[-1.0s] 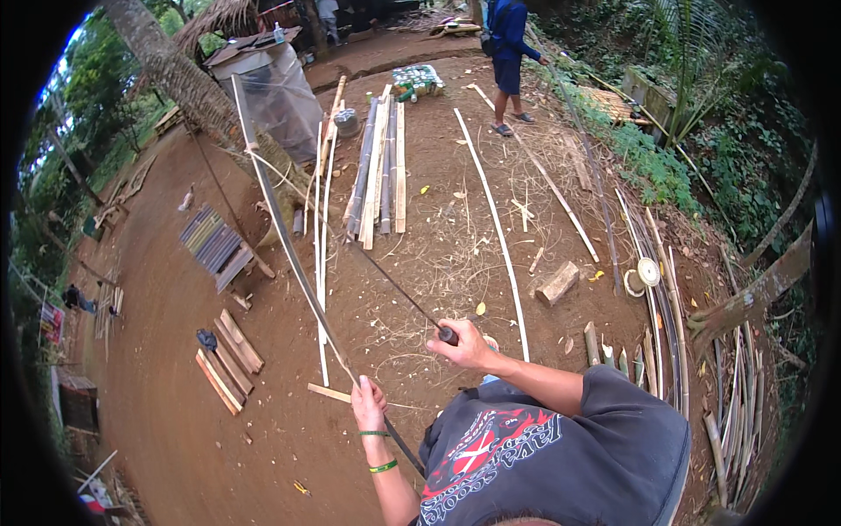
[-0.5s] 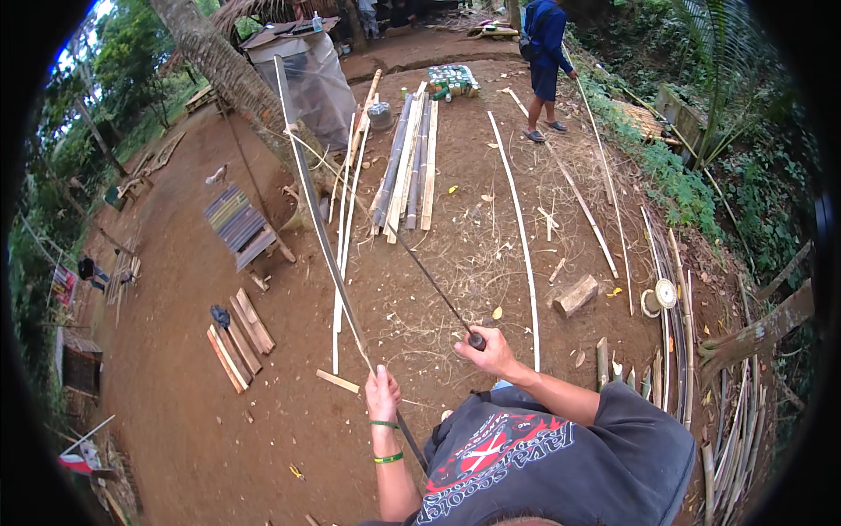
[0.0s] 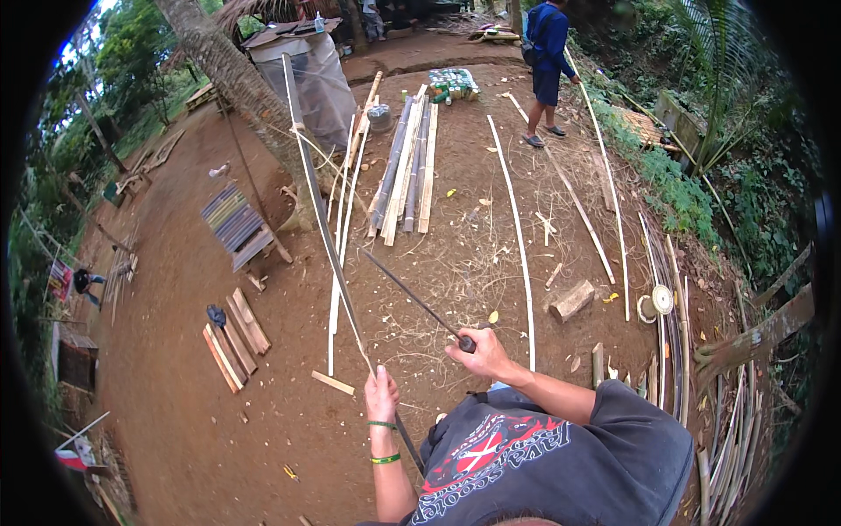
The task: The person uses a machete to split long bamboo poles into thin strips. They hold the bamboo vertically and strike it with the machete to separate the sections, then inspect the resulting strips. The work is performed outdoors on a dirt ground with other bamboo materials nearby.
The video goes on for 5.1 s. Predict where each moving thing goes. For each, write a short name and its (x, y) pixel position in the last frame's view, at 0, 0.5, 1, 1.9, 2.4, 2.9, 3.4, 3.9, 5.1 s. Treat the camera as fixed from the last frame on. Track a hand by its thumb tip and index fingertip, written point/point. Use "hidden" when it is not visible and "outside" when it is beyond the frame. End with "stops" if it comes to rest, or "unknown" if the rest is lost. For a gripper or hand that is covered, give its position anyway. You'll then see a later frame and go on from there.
machete with dark wooden handle: (419, 302) (463, 256) (401, 307) (501, 150) (442, 269) (428, 290) (418, 274) (405, 299) (368, 370)
long split bamboo strip: (334, 263) (336, 269) (345, 281) (342, 268) (337, 267) (339, 268) (340, 270) (336, 268) (350, 303)
right hand: (450, 348)/(464, 350) (459, 305)/(466, 314) (435, 343)/(453, 345) (489, 152)/(496, 162) (451, 321)/(463, 329) (448, 348)/(460, 352) (449, 327)/(463, 330) (440, 342)/(456, 342) (417, 345)/(419, 335)

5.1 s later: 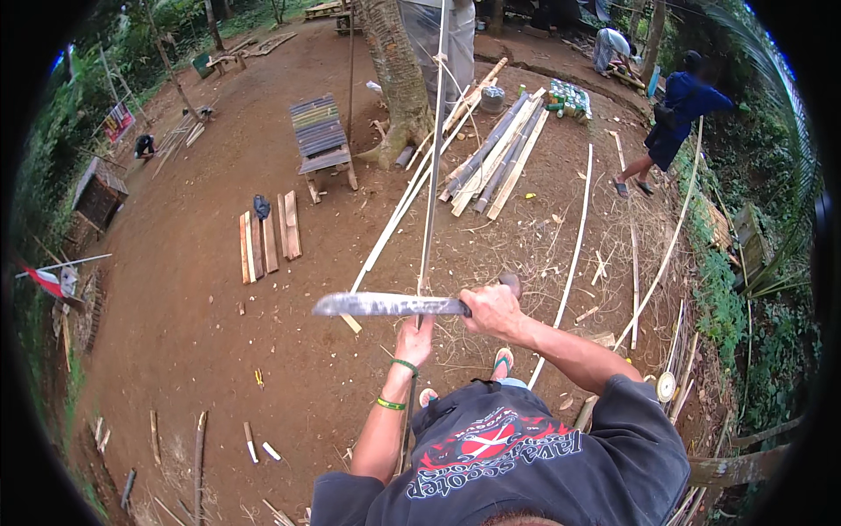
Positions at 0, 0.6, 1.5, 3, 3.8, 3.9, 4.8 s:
machete with dark wooden handle: (414, 305) (449, 187) (579, 68) (446, 286) (432, 250) (438, 308) (451, 291)
long split bamboo strip: (428, 237) (436, 240) (444, 227) (444, 228) (422, 230) (432, 227) (450, 236)
left hand: (435, 311)/(432, 331) (436, 343)/(431, 357) (424, 388)/(419, 394) (433, 339)/(430, 345) (419, 351)/(420, 362) (422, 354)/(422, 363) (428, 362)/(426, 371)
right hand: (471, 304)/(478, 295) (499, 228)/(503, 234) (593, 115)/(597, 119) (498, 277)/(501, 268) (492, 252)/(498, 256) (486, 259)/(494, 260) (503, 250)/(504, 248)

